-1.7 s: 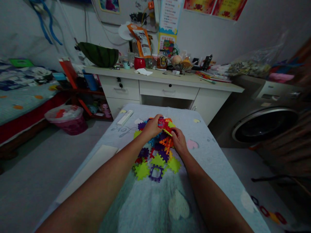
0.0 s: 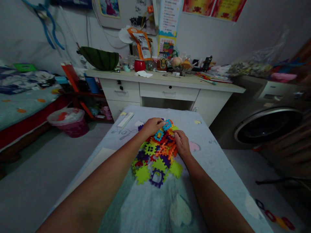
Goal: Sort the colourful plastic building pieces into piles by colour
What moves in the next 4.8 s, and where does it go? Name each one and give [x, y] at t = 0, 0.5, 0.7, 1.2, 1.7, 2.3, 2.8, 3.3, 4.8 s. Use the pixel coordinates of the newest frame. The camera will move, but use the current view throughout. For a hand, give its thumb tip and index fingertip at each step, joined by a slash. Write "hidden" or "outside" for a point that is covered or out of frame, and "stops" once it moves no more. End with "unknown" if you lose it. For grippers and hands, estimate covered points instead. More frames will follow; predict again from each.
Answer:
pile of colourful plastic building pieces: [157, 150] [157, 150] [157, 149] [158, 149] [159, 146] [160, 142] [159, 141] [158, 141] [157, 150]
right hand: [175, 133]/[171, 133] [174, 134]/[173, 132] [171, 137]/[171, 133] [175, 135]/[173, 133] [175, 135]/[176, 131] [175, 134]/[172, 132] [169, 118]/[169, 121] [158, 116]/[160, 116] [145, 122]/[144, 124]

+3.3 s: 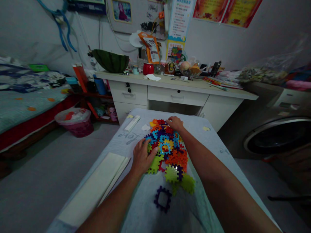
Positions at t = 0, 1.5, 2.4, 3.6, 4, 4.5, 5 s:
pile of colourful plastic building pieces: [166, 148] [166, 157] [166, 158] [164, 154] [163, 152] [164, 155] [164, 156]
purple square frame piece: [163, 199] [163, 199] [163, 199] [175, 176] [172, 180] [170, 190] [170, 190]
left hand: [155, 148]/[151, 141] [153, 147]/[148, 139] [153, 146]/[150, 140] [148, 143]/[148, 139] stops
right hand: [166, 121]/[167, 121] [153, 127]/[151, 128] [169, 134]/[165, 131] [181, 162]/[185, 149] [176, 166]/[180, 149] [184, 166]/[181, 155] [185, 161]/[183, 150]

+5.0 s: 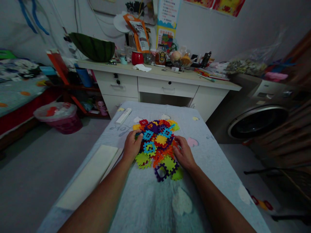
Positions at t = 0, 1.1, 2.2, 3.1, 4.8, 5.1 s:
orange triangle piece: hidden [180, 141] [190, 118] stops
blue square frame piece: hidden hidden hidden [172, 127] [191, 123] [191, 125]
right hand: [175, 147]/[173, 138] [181, 145]/[181, 137] [192, 121]/[191, 119] [182, 124]/[179, 120] [189, 127]/[190, 121] unknown

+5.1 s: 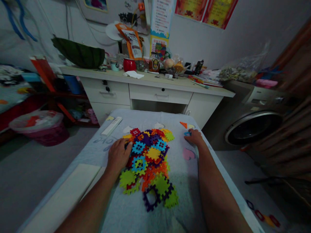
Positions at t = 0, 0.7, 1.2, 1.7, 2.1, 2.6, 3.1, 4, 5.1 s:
lime green square piece: [170, 136] [169, 135] [180, 132] [195, 148] [195, 153] [195, 152] [195, 152] [194, 150] [192, 148]

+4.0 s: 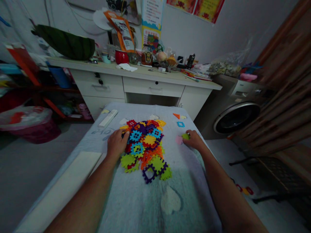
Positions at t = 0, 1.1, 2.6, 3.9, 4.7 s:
purple triangle piece: hidden [162, 135] [188, 142] [188, 147] [162, 117]
left hand: [128, 132]/[127, 132] [128, 132]/[128, 129] [129, 135]/[128, 133] [132, 148]/[127, 141] [129, 143]/[128, 140]
right hand: [183, 140]/[186, 133] [167, 139]/[161, 136] [191, 140]/[189, 140] [190, 150]/[187, 147] [162, 120]/[161, 117]

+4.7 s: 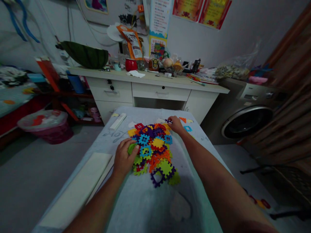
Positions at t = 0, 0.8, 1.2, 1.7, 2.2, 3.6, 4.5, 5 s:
purple triangle piece: [169, 121] [162, 119] stops
yellow square piece: [167, 127] [167, 127] [167, 127] [167, 129] hidden [197, 152] [199, 154] [199, 151]
right hand: [169, 124]/[168, 121] [152, 127]/[154, 127] [163, 121]/[160, 120] [163, 122]/[162, 121] unknown

